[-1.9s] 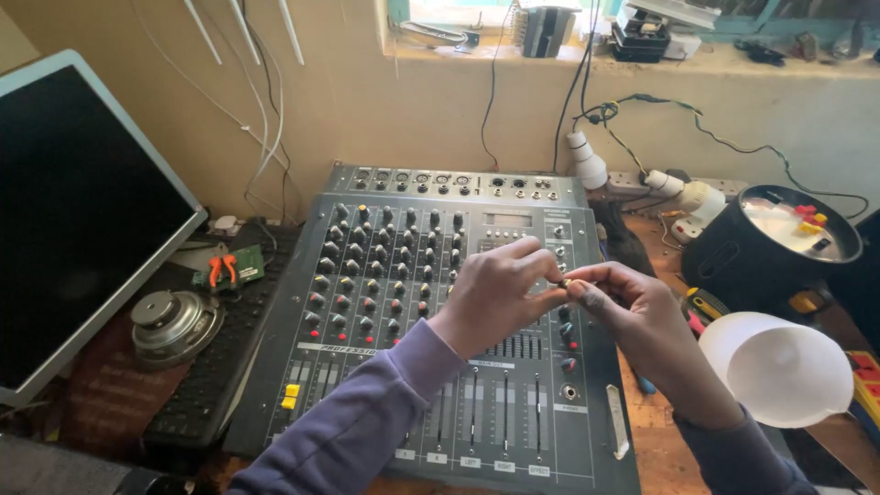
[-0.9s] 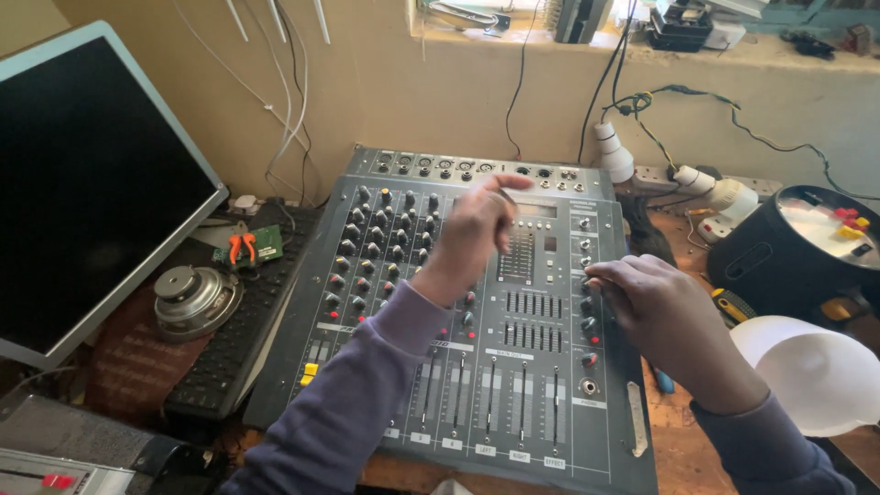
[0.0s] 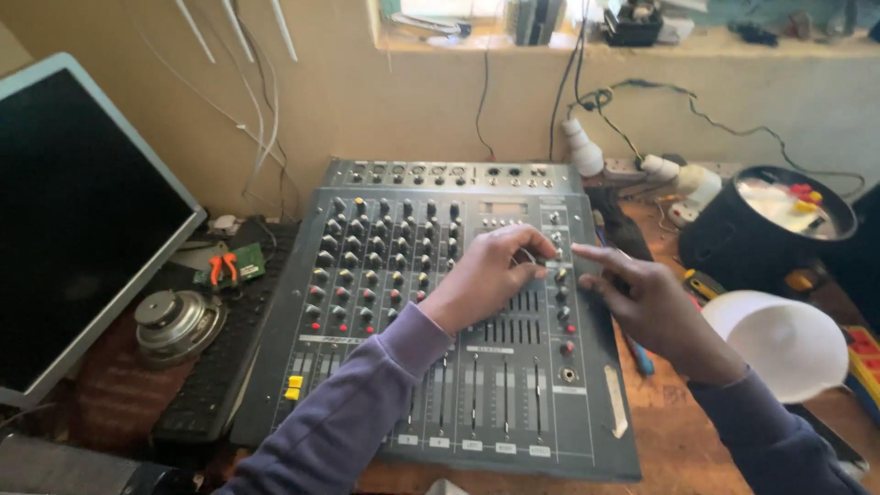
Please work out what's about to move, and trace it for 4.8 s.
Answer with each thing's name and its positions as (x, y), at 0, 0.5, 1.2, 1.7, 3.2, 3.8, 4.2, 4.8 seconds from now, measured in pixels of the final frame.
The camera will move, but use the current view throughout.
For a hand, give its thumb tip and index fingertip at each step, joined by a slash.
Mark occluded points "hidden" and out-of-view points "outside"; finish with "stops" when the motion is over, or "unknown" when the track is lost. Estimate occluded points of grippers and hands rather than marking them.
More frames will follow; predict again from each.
small black knob: hidden hidden (621, 269) (601, 240) (621, 244) (628, 258) (601, 239) (559, 209)
left hand: (545, 272)/(551, 255) (554, 269)/(564, 257) (558, 260)/(561, 238) (540, 244)/(551, 226) (563, 249)/(571, 250) (525, 219)/(538, 216) (537, 217)/(542, 211) (534, 222)/(537, 215)
right hand: (588, 286)/(574, 251) (614, 281)/(584, 252) (638, 242)/(607, 256) (607, 250)/(587, 234) (633, 248)/(606, 231) (636, 263)/(627, 232) (584, 205)/(587, 197) (561, 222)/(557, 201)

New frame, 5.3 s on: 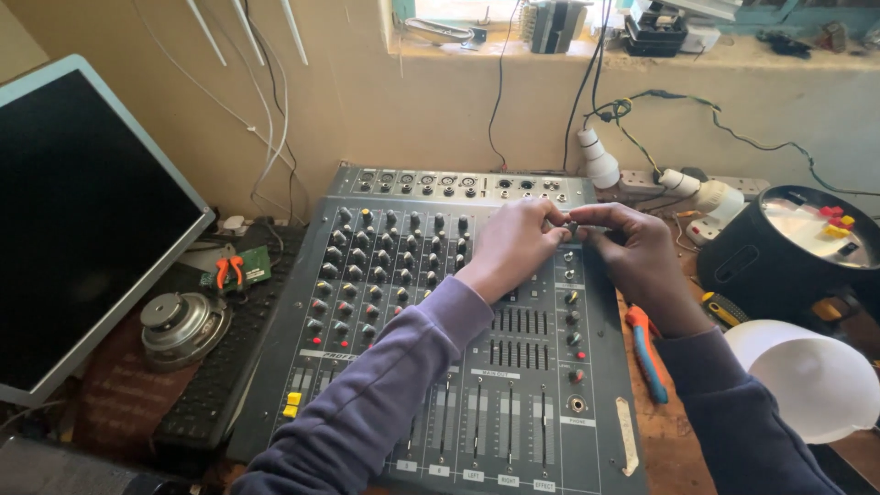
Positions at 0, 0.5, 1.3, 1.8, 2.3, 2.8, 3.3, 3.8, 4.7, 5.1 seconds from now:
small black knob: (572, 226) (567, 229) (567, 238) (566, 236) (599, 208) (563, 229) (564, 234) (565, 233) (577, 221) (572, 228)
left hand: (561, 233)/(562, 224) (563, 237)/(556, 231) (538, 230)/(546, 222) (542, 231)/(550, 226) (570, 236)/(566, 233) (543, 231)/(545, 206) (543, 232)/(544, 210) (542, 233)/(549, 207) (581, 233)/(573, 215) (566, 270)/(572, 252)
right hand: (580, 235)/(572, 218) (571, 232)/(569, 219) (568, 239)/(565, 228) (578, 233)/(563, 227) (615, 211)/(593, 201) (569, 224)/(557, 220) (580, 229)/(562, 226) (588, 240)/(563, 230) (587, 228)/(580, 212) (610, 222)/(606, 215)

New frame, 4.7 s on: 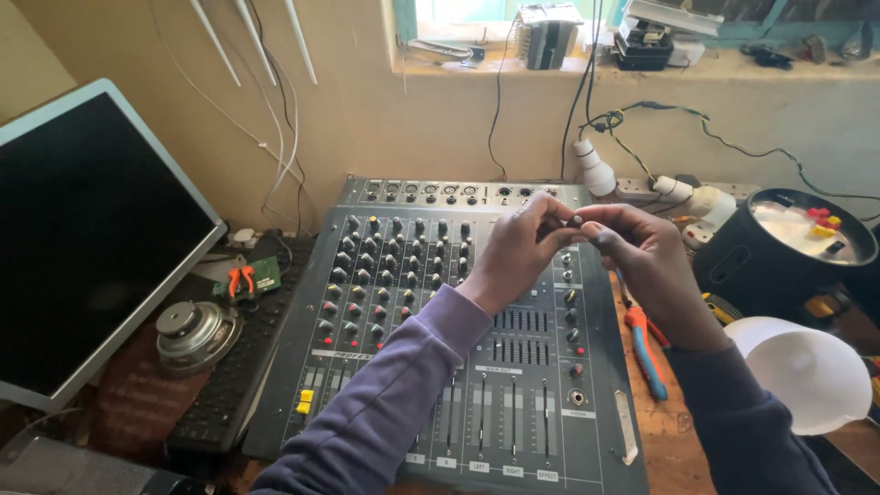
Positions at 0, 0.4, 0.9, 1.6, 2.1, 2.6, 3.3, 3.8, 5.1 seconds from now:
small black knob: (575, 221) (571, 232) (567, 244) stops
small black knob: hidden hidden hidden hidden hidden (592, 260) (563, 268) (567, 273) hidden
left hand: (579, 234)/(571, 217) (567, 270)/(572, 253) (539, 247)/(559, 228) (542, 252)/(562, 228) (568, 261)/(571, 253) (558, 264)/(565, 239) (562, 279)/(569, 246) (564, 285)/(574, 254) (783, 262)/(784, 238)
right hand: (584, 228)/(578, 214) (606, 223)/(602, 216) (576, 249)/(571, 240) (608, 292)/(561, 255) (629, 271)/(645, 228) (585, 273)/(597, 250) (569, 279)/(568, 259) (570, 279)/(582, 258) outside

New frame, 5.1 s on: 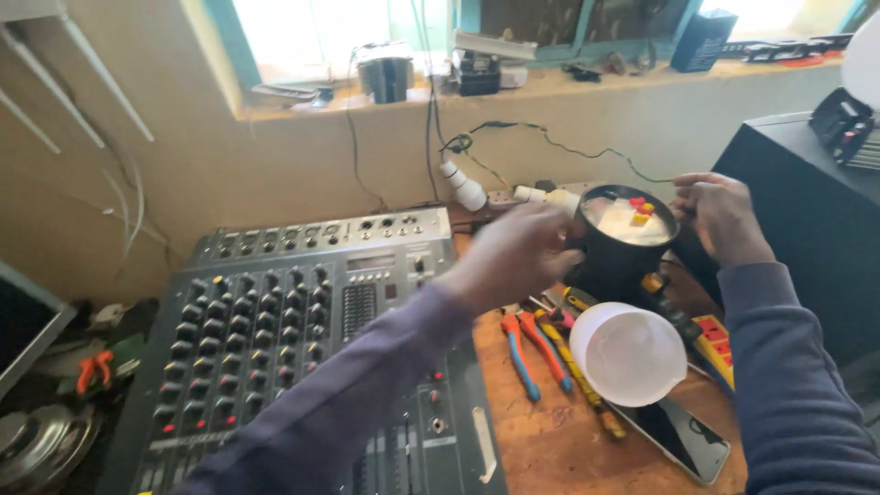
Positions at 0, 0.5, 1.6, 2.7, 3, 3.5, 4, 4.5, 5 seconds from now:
bunch of red and yellow fader caps: (641, 205) hidden hidden (457, 366) stops
left hand: (579, 258)/(577, 237) (646, 215)/(638, 206) (618, 191)/(611, 197) (416, 487)/(403, 456) (410, 487)/(401, 462) (421, 491)/(408, 440) outside/(393, 476) (403, 483)/(395, 456) (313, 404)/(336, 388)
right hand: (691, 202)/(677, 185) (648, 210)/(637, 211) (633, 201)/(635, 202) (462, 357)/(447, 350) (467, 359)/(450, 352) (467, 361)/(452, 349) (471, 363)/(455, 351) (468, 363)/(451, 347) (469, 360)/(452, 345)

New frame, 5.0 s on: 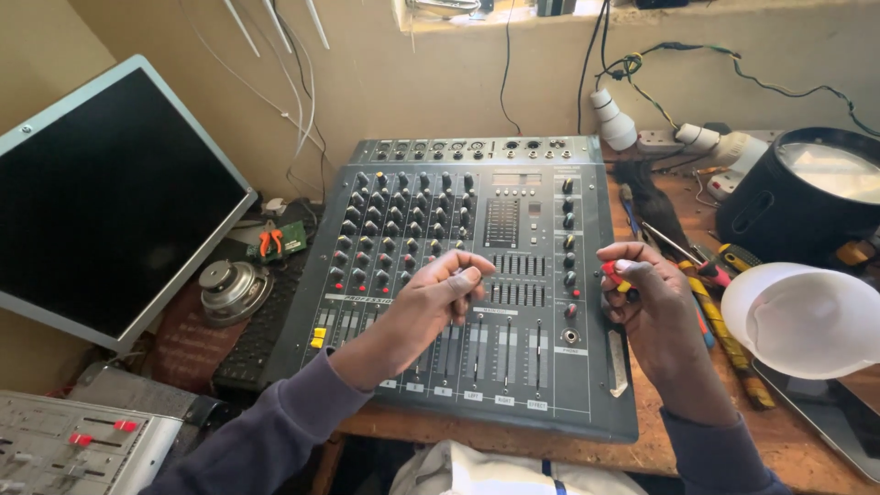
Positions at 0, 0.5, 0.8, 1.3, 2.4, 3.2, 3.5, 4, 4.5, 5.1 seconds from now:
black fader cap: (526, 333) (516, 327) (543, 349) (537, 351) (535, 346) (539, 345) (541, 344) (541, 345) (539, 353) (542, 355)
left hand: (472, 273)/(489, 268) (521, 332)/(528, 324) (544, 359)/(545, 343) (537, 357)/(537, 349) (537, 353)/(534, 348) (536, 345)/(532, 342) (534, 340)/(528, 348) (525, 345)/(527, 349) (521, 354)/(530, 356) (535, 365)/(532, 364)

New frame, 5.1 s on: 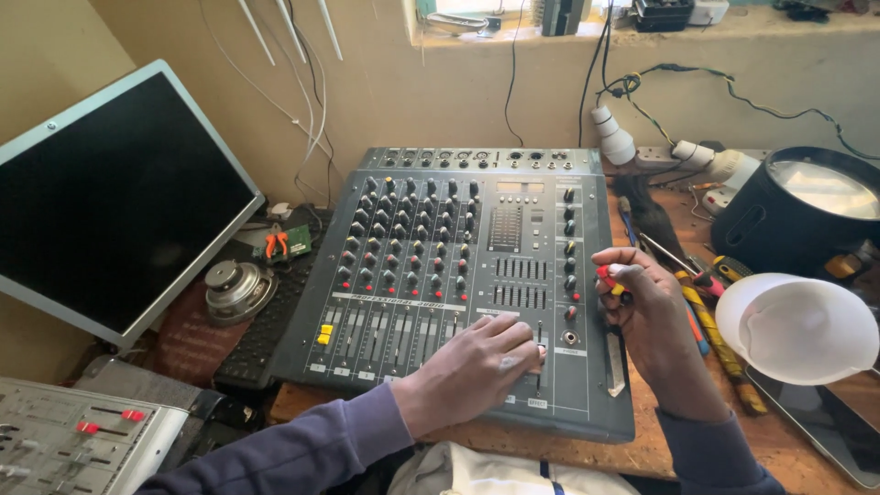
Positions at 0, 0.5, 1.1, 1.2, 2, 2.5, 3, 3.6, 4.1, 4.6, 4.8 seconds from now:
bunch of red and yellow fader caps: (609, 278) (583, 279) (559, 286) (542, 303) (472, 376) (469, 372) (473, 373) (470, 388) (477, 372) stops
left hand: (534, 361)/(530, 360) (531, 361)/(534, 363) (443, 348)/(451, 332) (438, 346)/(447, 347) (422, 352)/(434, 354) stops
right hand: (615, 272)/(599, 261) (587, 278)/(564, 259) (573, 292)/(549, 270) (553, 316)/(531, 291) (485, 385)/(464, 359) (477, 380)/(465, 359) (480, 381)/(467, 364) (477, 403)/(463, 384) (483, 380)/(476, 365) (476, 380)/(471, 363) (475, 381)/(468, 364)

